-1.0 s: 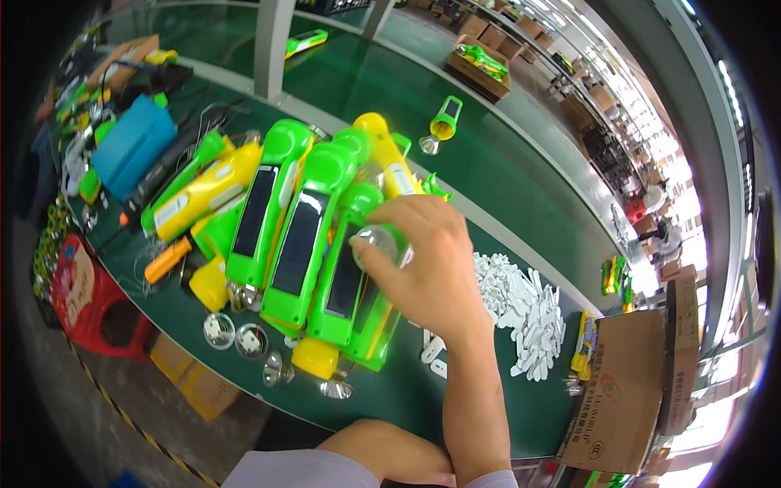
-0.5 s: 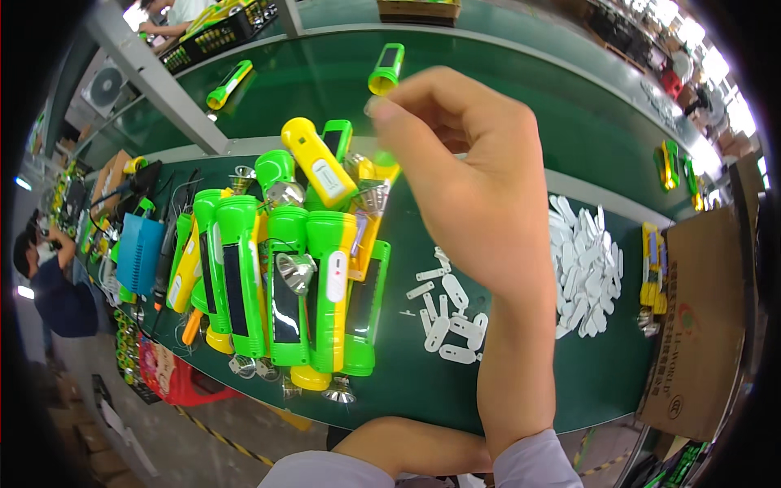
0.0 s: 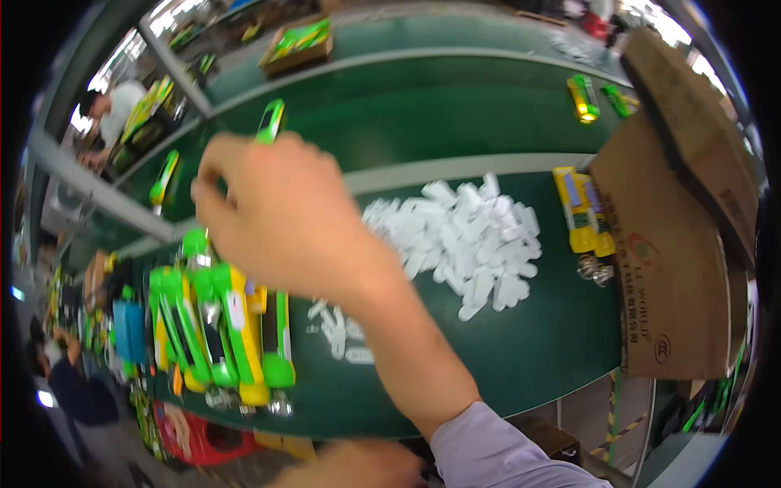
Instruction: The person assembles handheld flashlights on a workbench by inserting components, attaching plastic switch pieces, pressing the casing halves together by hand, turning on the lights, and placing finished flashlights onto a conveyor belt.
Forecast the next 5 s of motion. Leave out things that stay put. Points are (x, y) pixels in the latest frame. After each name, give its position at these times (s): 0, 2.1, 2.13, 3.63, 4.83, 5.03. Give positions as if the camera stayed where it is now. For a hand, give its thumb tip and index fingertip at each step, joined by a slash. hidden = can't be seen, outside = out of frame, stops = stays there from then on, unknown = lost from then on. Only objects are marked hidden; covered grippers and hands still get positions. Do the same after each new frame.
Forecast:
green and yellow flashlight: (212, 327) (223, 268) (223, 268) (186, 187) (146, 220) (144, 209)
green and yellow flashlight: (240, 327) (202, 293) (202, 294) (251, 268) hidden hidden
right hand: (237, 182)/(256, 185) (242, 293)/(246, 262) (243, 293)/(248, 262) (259, 175)/(229, 186) (285, 147)/(229, 192) (269, 150)/(239, 203)

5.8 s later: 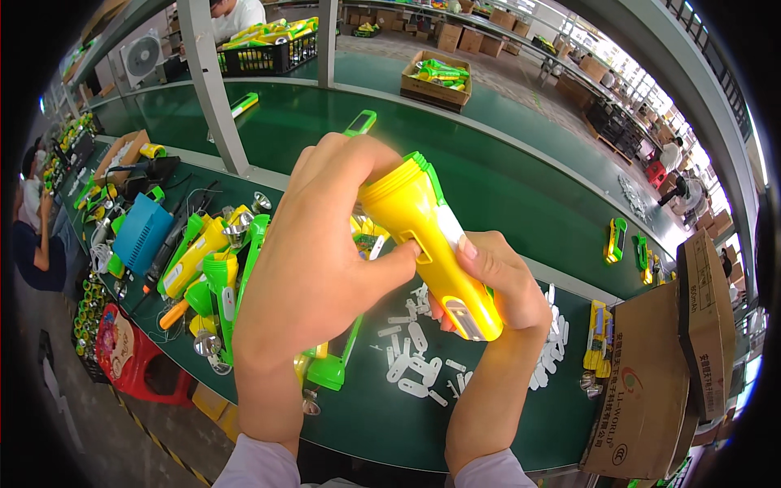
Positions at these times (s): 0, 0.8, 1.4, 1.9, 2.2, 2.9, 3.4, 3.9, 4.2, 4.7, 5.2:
green and yellow flashlight: (433, 248) (423, 249) (435, 245) (428, 252) (429, 259) (430, 258) (430, 251) (431, 249) (429, 251) (432, 268) (477, 245)
left hand: (391, 242)/(383, 179) (381, 236)/(372, 186) (393, 231)/(402, 145) (389, 246)/(392, 176) (389, 254)/(382, 206) (389, 249)/(387, 210) (391, 239)/(389, 198) (390, 238)/(392, 192) (394, 241)/(395, 189) (387, 245)/(414, 192) (414, 256)/(443, 236)
right hand: (458, 233)/(419, 273) (443, 231)/(421, 281) (484, 229)/(419, 261) (462, 237)/(417, 264) (459, 237)/(419, 284) (455, 233)/(425, 286) (458, 227)/(420, 274) (460, 227)/(420, 270) (465, 226)/(422, 272) (451, 233)/(423, 279) (514, 226)/(442, 254)

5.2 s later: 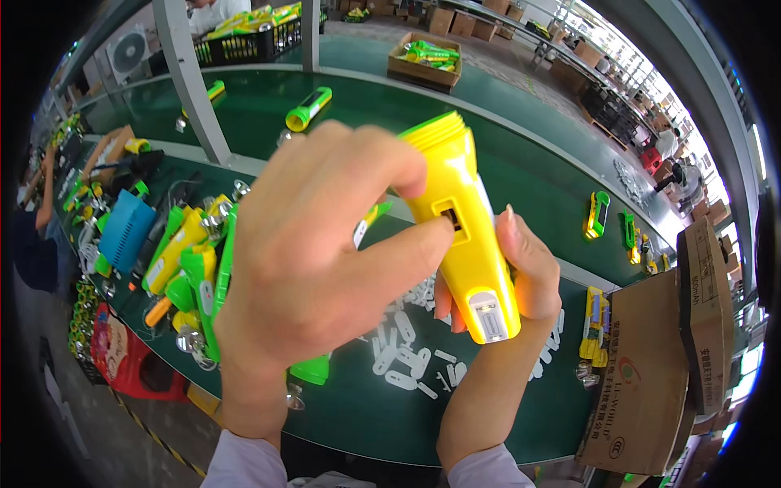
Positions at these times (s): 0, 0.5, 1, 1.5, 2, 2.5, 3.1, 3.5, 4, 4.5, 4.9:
green and yellow flashlight: (460, 229) (364, 382) (294, 419) (302, 427) (282, 399) (190, 226) (218, 213) (173, 235) (192, 235) (209, 224) (209, 224)
left hand: (387, 244)/(419, 220) (267, 388)/(304, 382) (208, 436)/(223, 436) (210, 441)/(224, 446) (191, 384)/(188, 349) (182, 238)/(169, 244) (187, 227)/(166, 215) (155, 151)/(162, 134) (236, 198)/(228, 177) (253, 153)/(255, 98) (248, 424)/(236, 418)
right hand: (502, 208)/(422, 239) (330, 320)/(320, 345) (264, 394)/(256, 383) (251, 399)/(286, 399) (276, 329)/(285, 338) (465, 169)/(416, 168) (491, 191)/(432, 191) (505, 198)/(465, 207) (470, 196)/(440, 198) (626, 315)/(596, 311) (531, 409)/(525, 415)

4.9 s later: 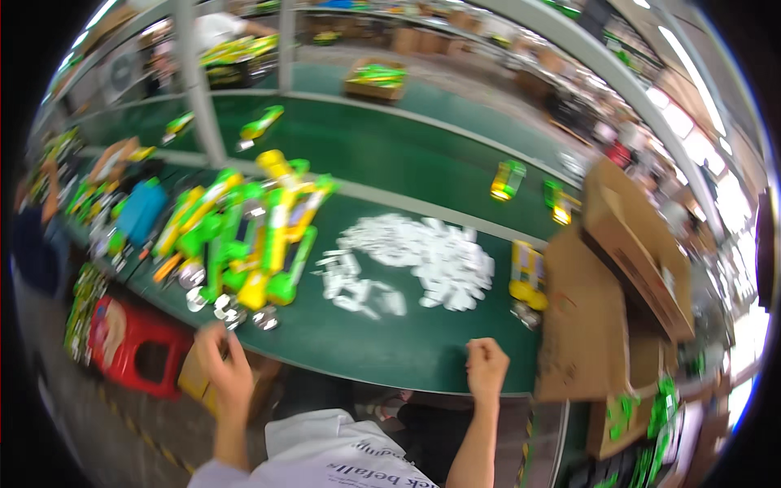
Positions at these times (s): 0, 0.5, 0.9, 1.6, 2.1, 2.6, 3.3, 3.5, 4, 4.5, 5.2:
green and yellow flashlight: (508, 181) (508, 181) (513, 192) (502, 245) (430, 424) (426, 451) (433, 432) (435, 430) (436, 430) (436, 430) (417, 416)
left hand: (232, 333)/(224, 324) (467, 293)/(457, 286) (511, 196)/(486, 189) (463, 262)/(446, 254) (371, 426)/(372, 415) (365, 457)/(370, 441) (386, 437)/(381, 418) (379, 425)/(383, 413) (386, 430)/(384, 411) (391, 441)/(386, 419) (406, 428)/(387, 419)
right hand: (472, 340)/(468, 347) (486, 357)/(487, 368) (478, 368)/(477, 381) (462, 351)/(459, 350) (405, 412)/(391, 400) (438, 414)/(446, 405) (402, 426)/(399, 407) (410, 424)/(406, 406) (409, 425)/(403, 405) (409, 427)/(403, 409) (383, 421)/(407, 406)

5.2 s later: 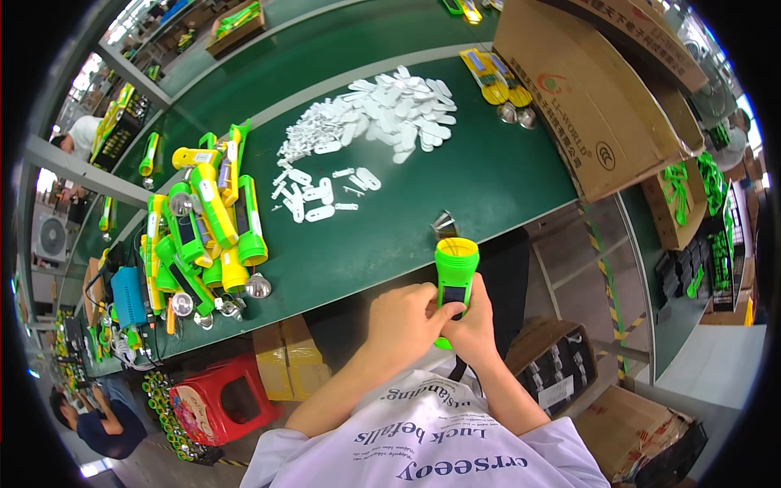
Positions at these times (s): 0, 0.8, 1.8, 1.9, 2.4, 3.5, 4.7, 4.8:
green and yellow flashlight: (453, 290) (488, 293) (474, 300) (472, 302) (477, 304) (456, 306) (447, 314) (448, 316)
white oval plastic cover: hidden (329, 135) (461, 288) (458, 288) (466, 293) hidden (447, 311) (449, 312)
left hand: (459, 308)/(433, 309) (337, 135)/(331, 137) (463, 305)/(463, 277) (460, 305)/(459, 280) (460, 304)/(465, 284) (476, 309)/(456, 279) (434, 284)/(450, 262) (434, 287)/(450, 262)
right hand: (432, 313)/(449, 281) (465, 314)/(480, 281) (454, 329)/(463, 279) (450, 330)/(461, 277) (452, 330)/(465, 282) (437, 339)/(450, 308) (427, 350)/(431, 337) (429, 351)/(432, 339)

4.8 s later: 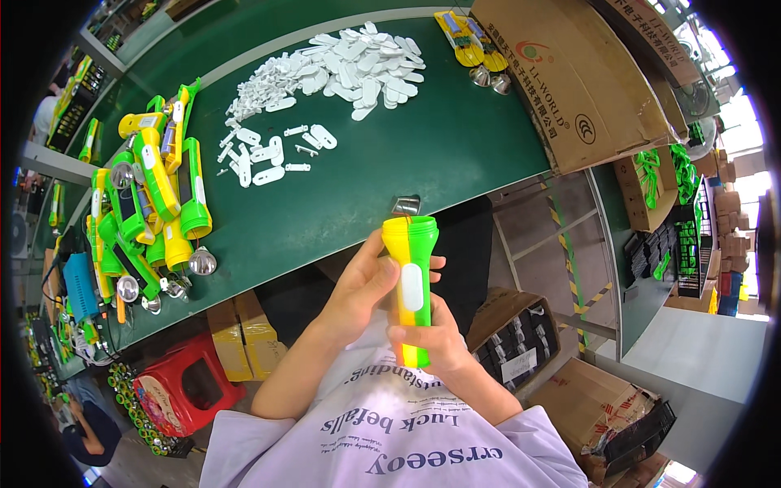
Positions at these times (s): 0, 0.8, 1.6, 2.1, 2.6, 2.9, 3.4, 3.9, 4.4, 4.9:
green and yellow flashlight: (411, 290) (382, 319) (359, 301) (359, 290) (398, 298) (398, 310) (413, 297) (423, 284) (418, 292) (411, 293)
white oval plastic cover: (412, 287) (385, 327) (360, 318) (363, 307) (407, 300) (418, 305) (431, 293) (443, 279) (435, 290) (421, 299)
small white switch piece: hidden hidden hidden hidden hidden hidden hidden (395, 278) (412, 285) hidden
left hand: (396, 258)/(413, 230) (363, 328)/(407, 257) (290, 219)/(361, 268) (314, 214)/(369, 255) (380, 201)/(415, 251) (373, 201)/(379, 270) (267, 156)/(263, 153) (390, 271)/(381, 270) (408, 282)/(404, 281) (403, 273)/(416, 254)
right hand: (391, 330)/(394, 316) (377, 374)/(362, 342) (369, 350)/(378, 306) (360, 340)/(371, 302) (371, 342)/(375, 313) (409, 362)/(383, 339) (417, 338)/(393, 319) (424, 333)/(398, 306) (406, 344)/(389, 316) (379, 336)/(383, 320)

